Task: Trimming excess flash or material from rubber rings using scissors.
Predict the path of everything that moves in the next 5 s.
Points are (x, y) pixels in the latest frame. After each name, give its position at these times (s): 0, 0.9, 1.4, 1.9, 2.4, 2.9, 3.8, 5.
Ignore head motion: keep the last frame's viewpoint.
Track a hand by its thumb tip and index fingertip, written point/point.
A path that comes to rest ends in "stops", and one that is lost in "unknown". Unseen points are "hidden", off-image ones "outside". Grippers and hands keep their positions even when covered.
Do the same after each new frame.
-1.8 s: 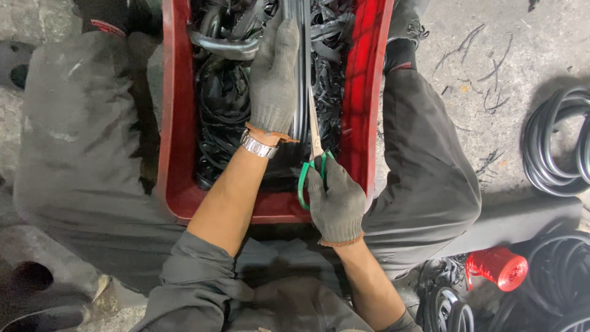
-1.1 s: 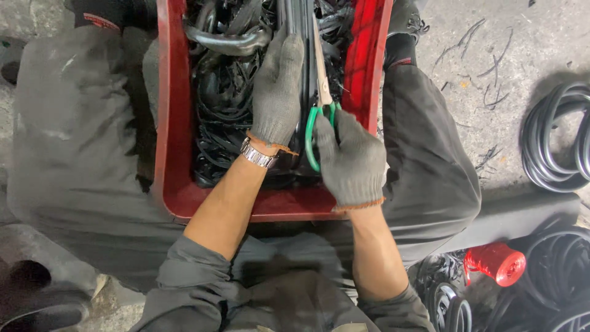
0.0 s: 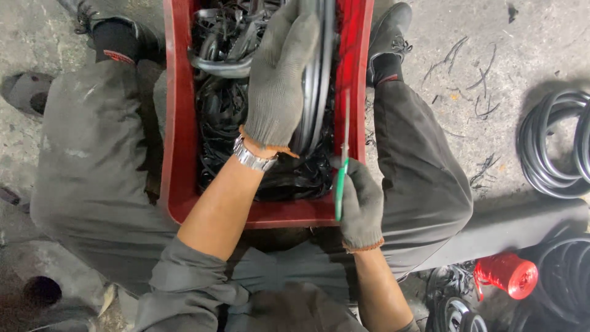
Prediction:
green-handled scissors: (345, 155) (307, 153) (318, 116) (334, 133) (341, 158) (312, 150) (319, 132) (351, 158)
black rubber ring: (317, 74) (291, 76) (298, 71) (312, 91) (327, 81) (299, 75) (307, 63) (345, 87)
left hand: (306, 27)/(314, 2) (278, 59)/(283, 42) (291, 75)/(291, 52) (305, 39)/(313, 26) (318, 26)/(329, 19) (286, 24)/(292, 4) (299, 59)/(295, 36) (347, 25)/(359, 12)
right hand: (344, 175)/(338, 164) (303, 173)/(312, 161) (314, 136)/(322, 133) (334, 153)/(339, 142) (339, 180)/(336, 166) (309, 169)/(320, 154) (313, 153)/(322, 144) (350, 176)/(345, 165)

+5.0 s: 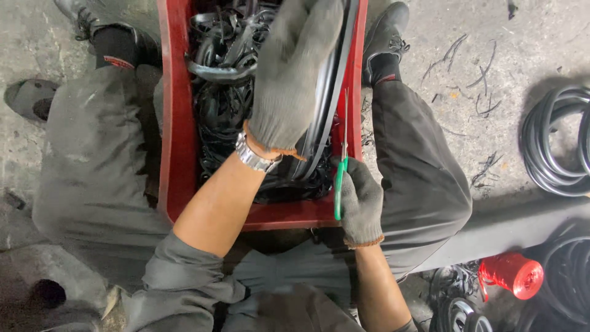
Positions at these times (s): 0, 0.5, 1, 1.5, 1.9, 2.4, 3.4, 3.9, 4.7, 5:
green-handled scissors: (344, 154) (317, 160) (312, 152) (313, 129) (315, 98) (337, 154) (321, 178) (309, 160) (320, 149) (321, 176)
black rubber ring: (328, 81) (304, 77) (297, 80) (301, 66) (297, 70) (336, 94) (303, 85) (296, 86) (306, 85) (305, 94)
left hand: (323, 21)/(338, 10) (294, 47)/(288, 19) (284, 50)/(283, 24) (289, 66)/(288, 44) (294, 86)/(289, 60) (331, 41)/(335, 39) (293, 42)/(290, 15) (284, 47)/(276, 23) (297, 75)/(292, 52) (305, 55)/(302, 35)
right hand: (343, 171)/(339, 161) (316, 180)/(324, 164) (309, 171)/(320, 156) (306, 151)/(315, 145) (313, 118)/(322, 122) (340, 154)/(333, 152) (323, 196)/(319, 186) (305, 179)/(314, 166) (322, 165)/(327, 156) (319, 194)/(320, 182)

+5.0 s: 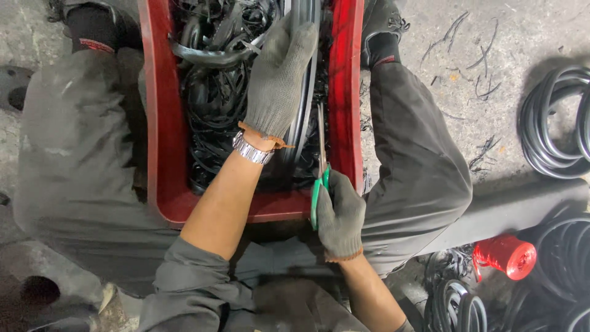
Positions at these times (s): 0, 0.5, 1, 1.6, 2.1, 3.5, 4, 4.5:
green-handled scissors: (323, 166) (313, 154) (318, 105) (324, 156) (326, 169) (314, 151) (329, 162) (312, 158)
black rubber ring: (307, 78) (302, 71) (296, 61) (310, 78) (309, 72) (289, 76) (323, 66) (307, 61)
left hand: (309, 35)/(304, 11) (294, 53)/(292, 35) (291, 80)/(297, 60) outside/(321, 23) (301, 53)/(303, 48) (286, 6)/(294, 1) (312, 18)/outside (296, 47)/(297, 26)
right hand: (321, 184)/(321, 172) (308, 175)/(319, 161) (314, 129)/(322, 121) (323, 176)/(326, 163) (325, 188)/(328, 174) (316, 168)/(322, 156) (328, 184)/(324, 170) (310, 180)/(319, 165)

